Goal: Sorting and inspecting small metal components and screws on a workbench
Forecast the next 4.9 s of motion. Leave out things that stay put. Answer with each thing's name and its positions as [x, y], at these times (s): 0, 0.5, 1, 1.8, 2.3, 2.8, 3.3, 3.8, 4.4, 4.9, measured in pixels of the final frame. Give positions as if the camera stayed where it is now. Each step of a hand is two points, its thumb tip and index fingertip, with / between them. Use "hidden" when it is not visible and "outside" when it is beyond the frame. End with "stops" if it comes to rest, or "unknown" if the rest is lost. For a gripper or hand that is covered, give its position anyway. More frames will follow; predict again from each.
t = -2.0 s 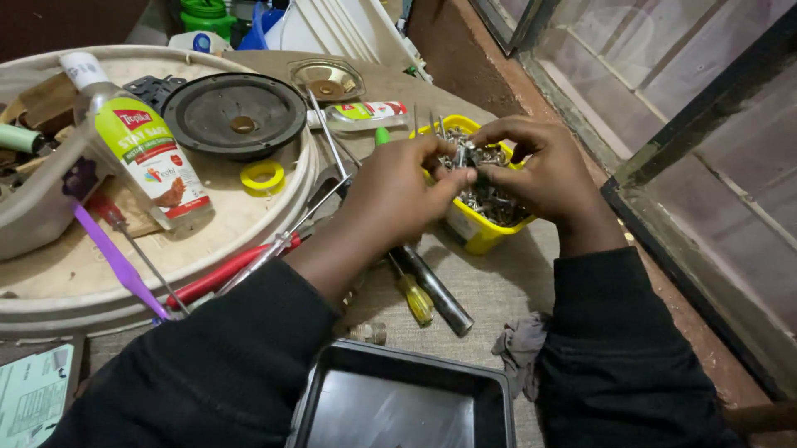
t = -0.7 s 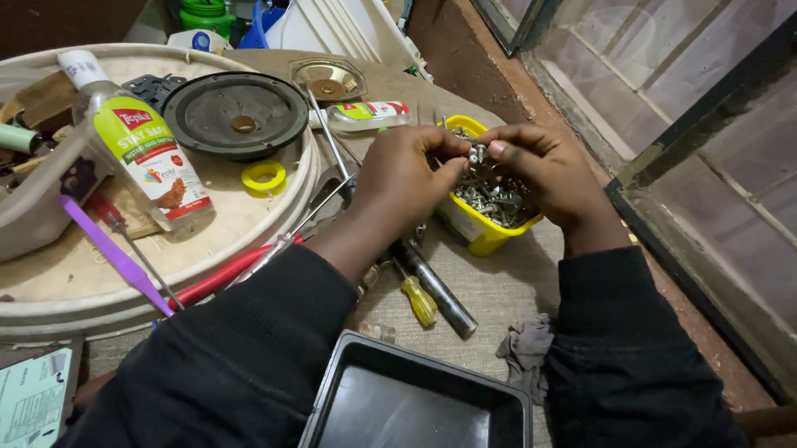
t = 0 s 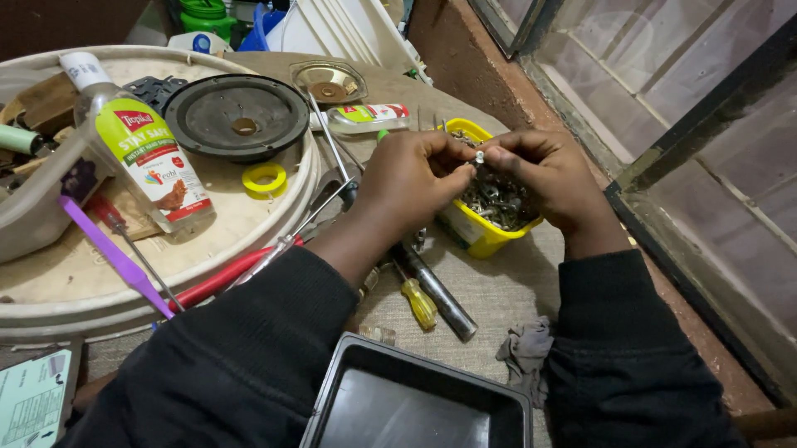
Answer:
small black plastic part: [479, 161] [486, 158] [472, 142] [477, 156] [496, 141] [477, 149] [481, 157] [486, 152] [482, 145] [479, 150]
left hand: [470, 171]/[475, 157] [467, 164]/[475, 148] [459, 145]/[460, 129] [465, 170]/[466, 155] [467, 168]/[469, 126] [463, 151]/[469, 132] [469, 156]/[477, 144] [466, 154]/[474, 144] [475, 167]/[472, 147] [482, 173]/[477, 122]
right hand: [484, 155]/[481, 150] [493, 138]/[487, 130] [485, 160]/[489, 139] [490, 154]/[484, 143] [508, 135]/[501, 128] [490, 140]/[485, 126] [478, 150]/[478, 140] [503, 135]/[503, 121] [493, 135]/[496, 110] [487, 139]/[485, 125]

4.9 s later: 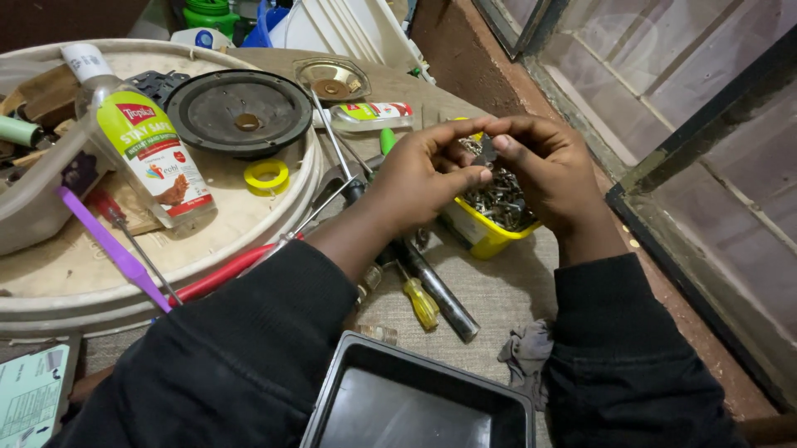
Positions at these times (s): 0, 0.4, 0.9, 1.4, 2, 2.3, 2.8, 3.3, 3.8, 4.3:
left hand: [488, 173]/[483, 121] [478, 158]/[473, 127] [486, 161]/[482, 147] [464, 143]/[468, 135] [346, 127]/[333, 128] [226, 206]/[239, 192] [290, 219]/[295, 204] [315, 224]/[318, 206] [330, 241]/[335, 227] [330, 244]/[337, 231]
right hand: [493, 139]/[491, 124] [497, 151]/[488, 137] [479, 174]/[483, 158] [503, 157]/[494, 137] [496, 163]/[484, 145] [501, 161]/[488, 144] [466, 196]/[460, 153] [486, 188]/[483, 163] [500, 163]/[501, 151] [516, 200]/[522, 179]

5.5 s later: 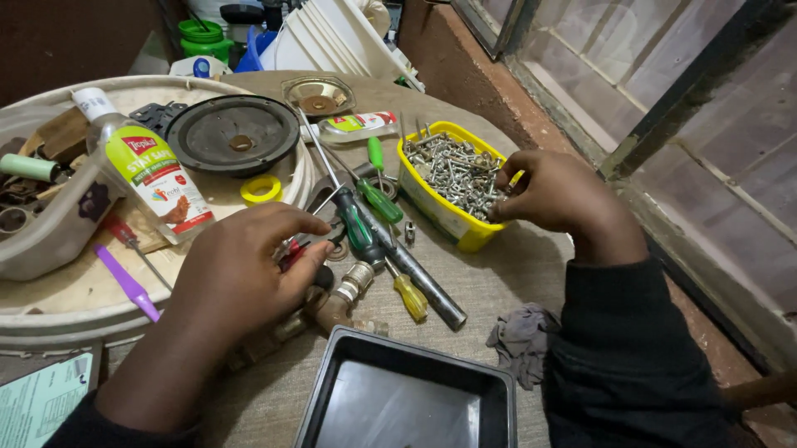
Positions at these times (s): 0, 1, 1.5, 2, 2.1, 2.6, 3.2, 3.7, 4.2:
left hand: [325, 248]/[324, 236] [340, 250]/[339, 235] [397, 190]/[394, 154] [407, 198]/[377, 157] [405, 197]/[376, 160] [415, 202]/[374, 153] [420, 214]/[388, 135] [416, 210]/[388, 135] [423, 202]/[391, 135]
right hand: [492, 220]/[501, 195] [504, 168]/[496, 175] [507, 177]/[487, 157] [507, 178]/[492, 160] [507, 176]/[492, 158] [497, 185]/[489, 162] [482, 190]/[489, 152] [469, 133]/[448, 125] [470, 156]/[462, 146]

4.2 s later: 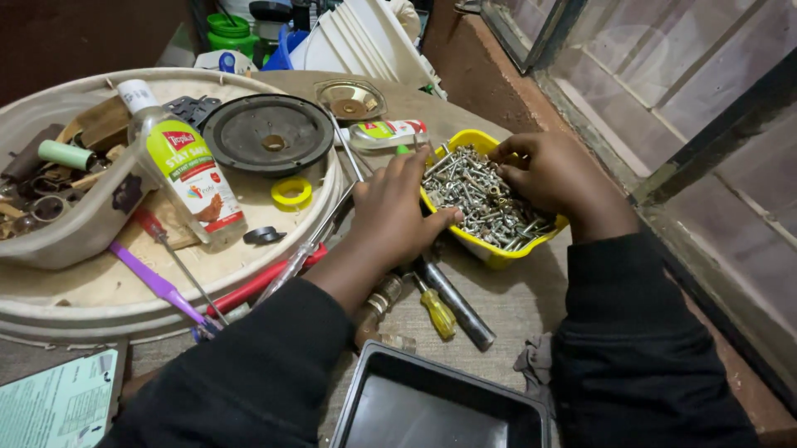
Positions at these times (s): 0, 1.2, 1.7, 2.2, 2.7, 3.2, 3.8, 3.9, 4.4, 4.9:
yellow plastic tub: [489, 202] [491, 206] [491, 206] [491, 206] [491, 206] [488, 206] [488, 204] [502, 202] [538, 207] [516, 204]
heap of screws and small metal parts: [481, 197] [493, 193] [493, 193] [493, 193] [493, 193] [494, 197] [491, 198] [502, 201] [533, 211] [504, 232]
left hand: [453, 217]/[425, 147] [423, 206]/[448, 176] [447, 210]/[448, 178] [452, 213]/[459, 198] [453, 211]/[468, 192] [431, 199]/[423, 161] [430, 219]/[418, 177] [437, 237]/[426, 188] [438, 239]/[438, 187] [436, 248]/[436, 192]
right hand: [502, 173]/[493, 162] [464, 188]/[460, 168] [481, 220]/[474, 186] [499, 231]/[483, 181] [522, 186]/[514, 147] [534, 203]/[540, 219] [545, 204]/[562, 221] [560, 197]/[581, 216] [606, 169]/[609, 171] [550, 197]/[570, 181]

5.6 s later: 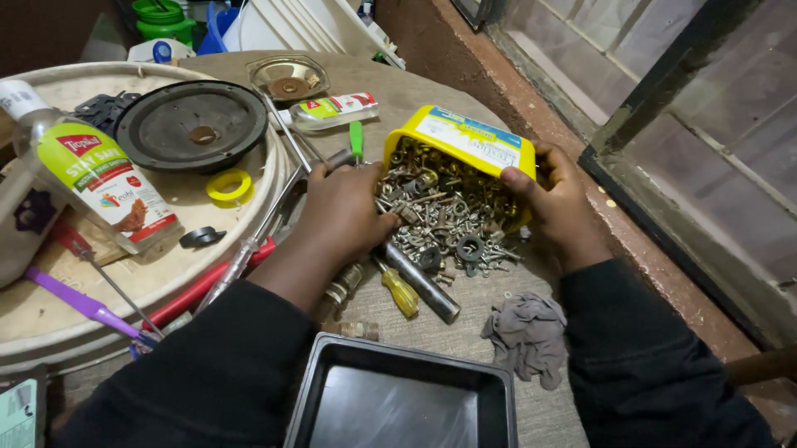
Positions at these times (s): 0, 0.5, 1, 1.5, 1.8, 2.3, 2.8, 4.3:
yellow plastic tub: [461, 159] [465, 161] [468, 161] [503, 131] [506, 127] [518, 115] [541, 123] [480, 124]
heap of screws and small metal parts: [448, 212] [454, 226] [455, 232] [455, 209] stops
left hand: [395, 217]/[382, 167] [394, 216]/[381, 178] [399, 225]/[384, 165] [395, 223]/[387, 167] [400, 224]/[389, 164] [399, 213]/[396, 176] [393, 194]/[395, 178] [371, 182]/[382, 169]
right hand: [500, 174]/[517, 149] [503, 202]/[532, 144] [500, 199]/[532, 143] [535, 152]/[553, 139] [538, 151]/[555, 135] [522, 155]/[574, 141] [565, 133]/[584, 145] [502, 158]/[498, 145]

